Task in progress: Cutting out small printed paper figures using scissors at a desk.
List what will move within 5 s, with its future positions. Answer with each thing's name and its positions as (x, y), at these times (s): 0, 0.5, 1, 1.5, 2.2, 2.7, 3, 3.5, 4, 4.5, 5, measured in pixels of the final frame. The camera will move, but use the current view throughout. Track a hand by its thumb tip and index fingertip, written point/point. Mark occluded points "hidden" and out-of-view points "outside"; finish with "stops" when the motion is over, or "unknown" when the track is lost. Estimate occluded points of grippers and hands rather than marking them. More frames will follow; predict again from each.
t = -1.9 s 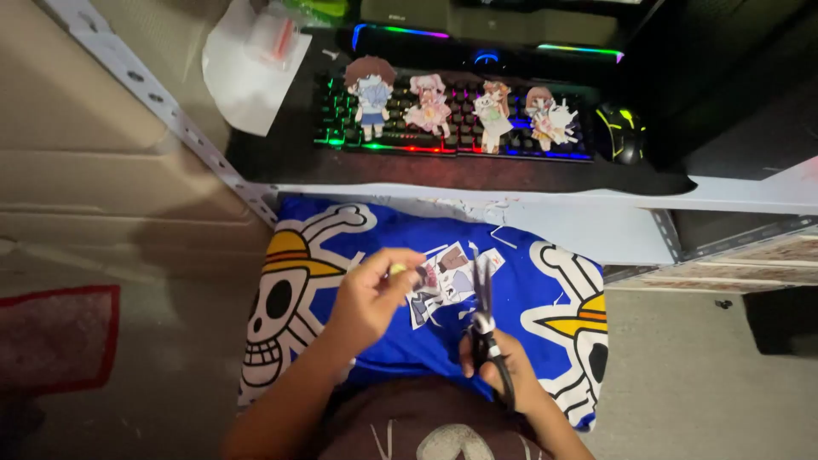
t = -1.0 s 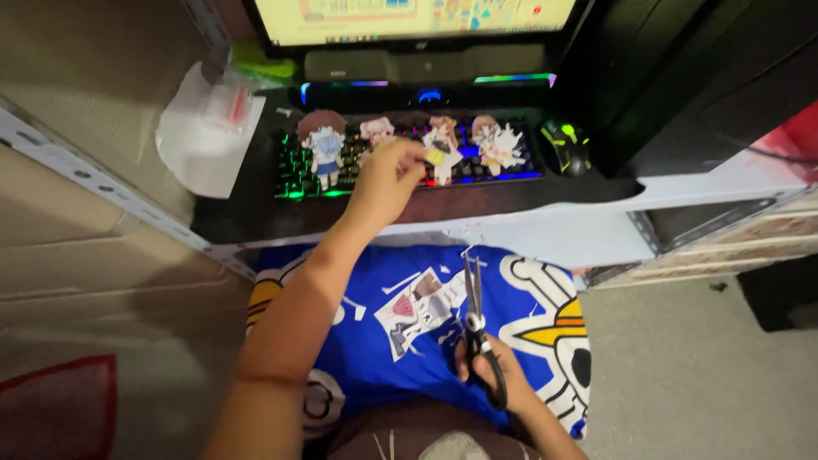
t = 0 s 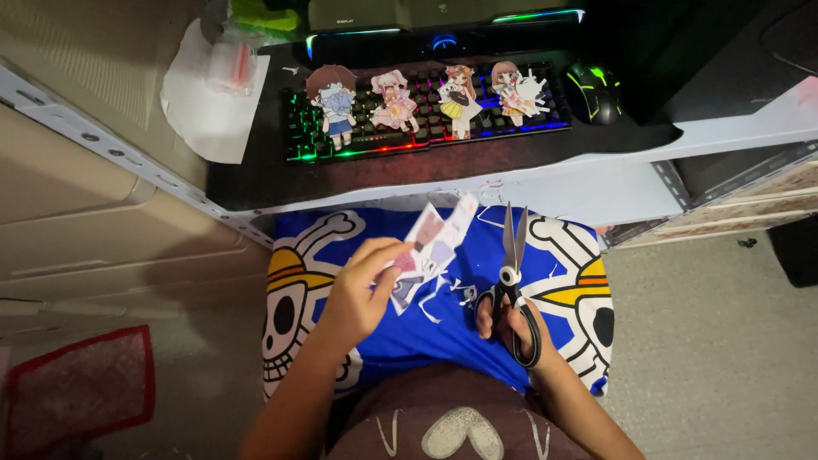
black-handled scissors: (510, 280) (508, 284) (492, 292) (480, 309) (473, 313) (470, 314) (470, 316) (474, 319) stops
printed sheet of paper doll clothes: (428, 250) (429, 241) (427, 222) (436, 235) (446, 243) (447, 246) (445, 248) (440, 260) (439, 261) (444, 275) (441, 292)
left hand: (396, 268)/(414, 250) (395, 276)/(402, 240) (393, 270)/(400, 231) (400, 280)/(409, 240) (411, 287)/(423, 244) (419, 294)/(426, 245) (413, 296)/(427, 253) (413, 293)/(431, 258) (415, 294)/(436, 264) (417, 305)/(448, 281) (412, 314)/(448, 291)
right hand: (515, 311)/(483, 317) (511, 317)/(483, 313) (493, 331)/(468, 318) (488, 348)/(465, 335) (488, 355)/(478, 351) (486, 354)/(474, 351) (486, 353)/(479, 353) (495, 359)/(494, 352) (499, 363)/(503, 350) (508, 363)/(508, 352) (497, 362)/(509, 346)

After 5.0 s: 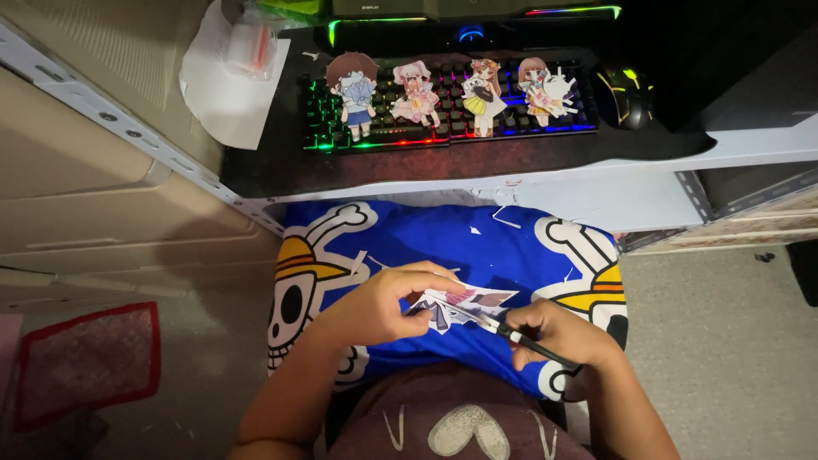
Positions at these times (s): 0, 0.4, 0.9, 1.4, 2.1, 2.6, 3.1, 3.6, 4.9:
black-handled scissors: (492, 326) (487, 323) (506, 314) (493, 325) (487, 312) (487, 313) (477, 321) (475, 321) (471, 319)
dark purple paper jacket cutout: hidden hidden (402, 256) (428, 257) (450, 270) (452, 278) (445, 281) stops
left hand: (426, 315)/(465, 294) (423, 312)/(459, 276) (395, 258)/(403, 243) (426, 266)/(424, 249) (438, 276)/(434, 266) (457, 297)/(449, 269) (455, 297)/(433, 282) (451, 297)/(432, 283) (443, 298)/(424, 291)
right hand: (509, 368)/(521, 352) (503, 366)/(523, 352) (513, 355)/(518, 343) (516, 372)/(481, 352) (500, 360)/(472, 340) (507, 363)/(467, 343) (496, 373)/(448, 329) (495, 371)/(446, 326) (490, 367)/(442, 323)

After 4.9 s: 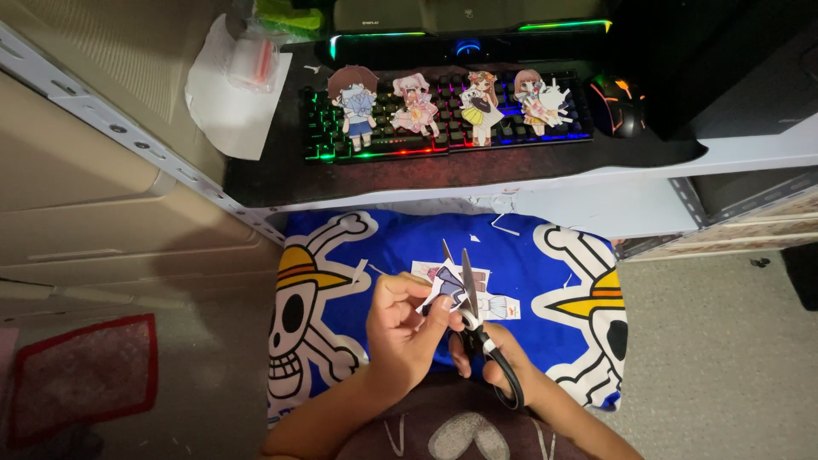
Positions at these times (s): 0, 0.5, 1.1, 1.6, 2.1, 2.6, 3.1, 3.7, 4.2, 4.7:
left hand: (445, 303)/(427, 296) (447, 304)/(427, 292) (446, 301)/(433, 269) (442, 299)/(433, 269) (436, 296)/(430, 264) (435, 295)/(430, 265) (434, 296)/(429, 267) (439, 301)/(436, 270) stops
right hand: (493, 371)/(445, 328) (489, 366)/(449, 343) (491, 364)/(443, 320) (491, 364)/(467, 361) (489, 366)/(468, 360) (486, 370)/(469, 361) (486, 370)/(470, 364) (489, 367)/(452, 355) (486, 363)/(455, 352) (484, 362)/(459, 355)

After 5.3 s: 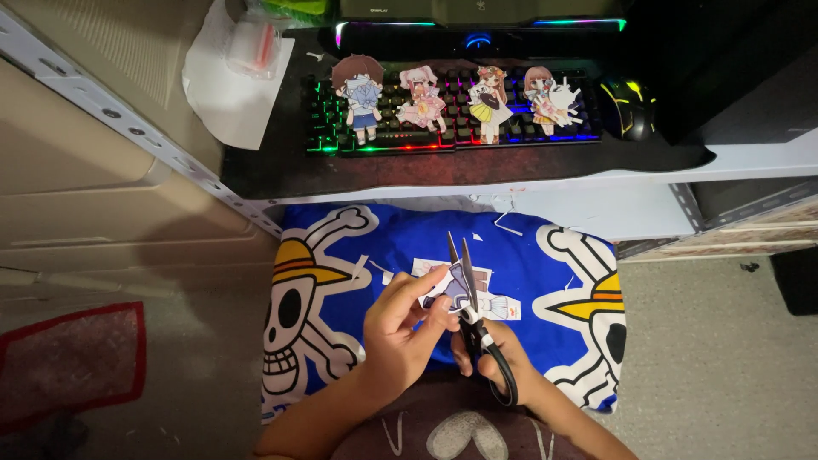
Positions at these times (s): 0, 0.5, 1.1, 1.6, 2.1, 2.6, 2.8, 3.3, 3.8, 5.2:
black-handled scissors: (470, 317) (470, 317) (473, 318) (479, 319) (485, 320) (486, 331) stops
dark purple paper jacket cutout: (450, 289) (449, 289) (451, 290) (455, 295) (461, 294) (455, 294) (451, 305) (452, 304) (451, 304) (452, 291)
left hand: (449, 304)/(443, 271) (449, 304)/(443, 271) (443, 300)/(446, 272) (450, 305)/(453, 278) (461, 310)/(458, 280) (433, 290)/(447, 282) (456, 303)/(449, 298) (458, 305)/(458, 296) (460, 306)/(461, 295) (463, 304)/(460, 286)
right hand: (487, 365)/(458, 354) (484, 364)/(444, 330) (486, 367)/(463, 360) (491, 365)/(463, 353) (495, 367)/(473, 362) (503, 384)/(480, 379) (507, 385)/(475, 372) (509, 385)/(477, 375) (508, 387)/(480, 375) (510, 388)/(491, 380)

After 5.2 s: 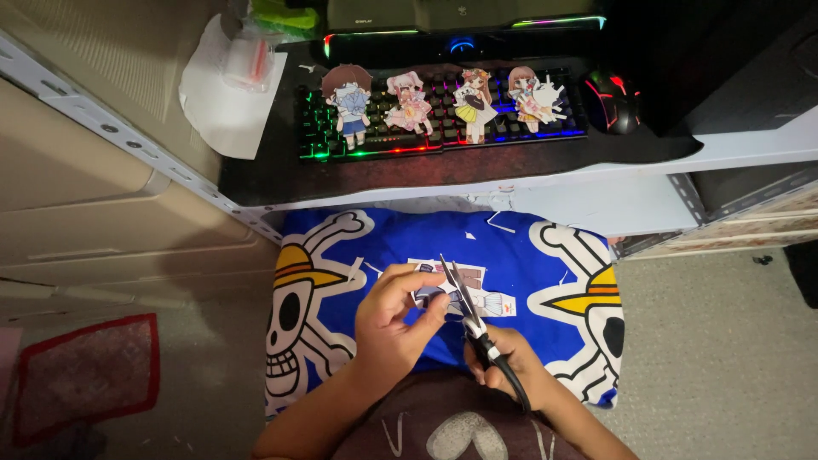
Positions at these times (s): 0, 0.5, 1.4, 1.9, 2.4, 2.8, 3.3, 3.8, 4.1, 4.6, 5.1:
dark purple paper jacket cutout: (436, 286) (436, 277) (435, 280) (436, 282) (440, 281) (454, 277) (455, 276) (439, 265) (437, 274) (439, 279) (439, 283)
left hand: (447, 298)/(443, 281) (446, 297)/(439, 276) (450, 300)/(441, 275) (451, 302)/(440, 277) (433, 292)/(441, 272) (446, 296)/(444, 275) (448, 292)/(448, 269) (442, 289)/(428, 247) (445, 292)/(431, 260) (449, 299)/(434, 273) (449, 301)/(434, 272)
right hand: (494, 379)/(480, 374) (491, 378)/(477, 372) (488, 375)/(462, 363) (484, 374)/(459, 365) (490, 378)/(458, 366) (492, 378)/(463, 366) (490, 375)/(463, 365) (488, 374)/(459, 360) (488, 380)/(452, 361) (484, 378)/(449, 358) (486, 375)/(445, 359)

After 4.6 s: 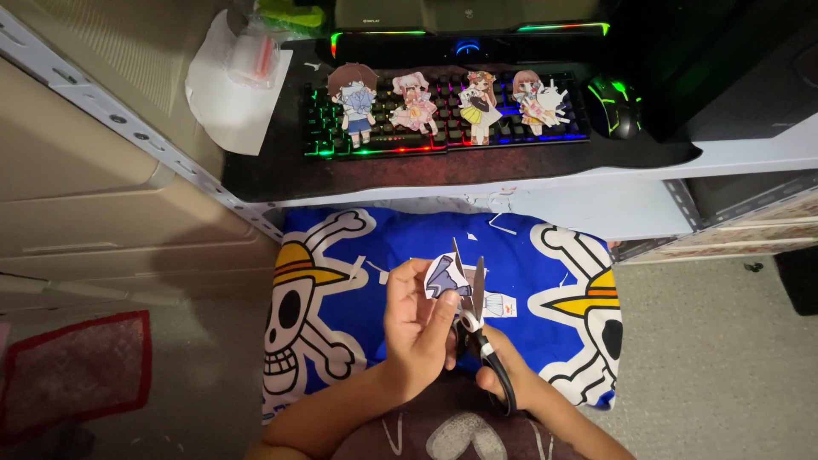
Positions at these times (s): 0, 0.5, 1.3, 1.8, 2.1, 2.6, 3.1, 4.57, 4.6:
dark purple paper jacket cutout: (444, 277) (443, 281) (444, 280) (442, 274) (435, 261) (404, 251) (435, 255) (464, 274) (464, 274)
left hand: (453, 298)/(438, 272) (453, 300)/(438, 270) (453, 300)/(442, 275) (449, 292)/(433, 267) (440, 285)/(412, 255) (406, 268)/(400, 242) (426, 273)/(424, 260) (447, 286)/(453, 276) (448, 286)/(453, 277)

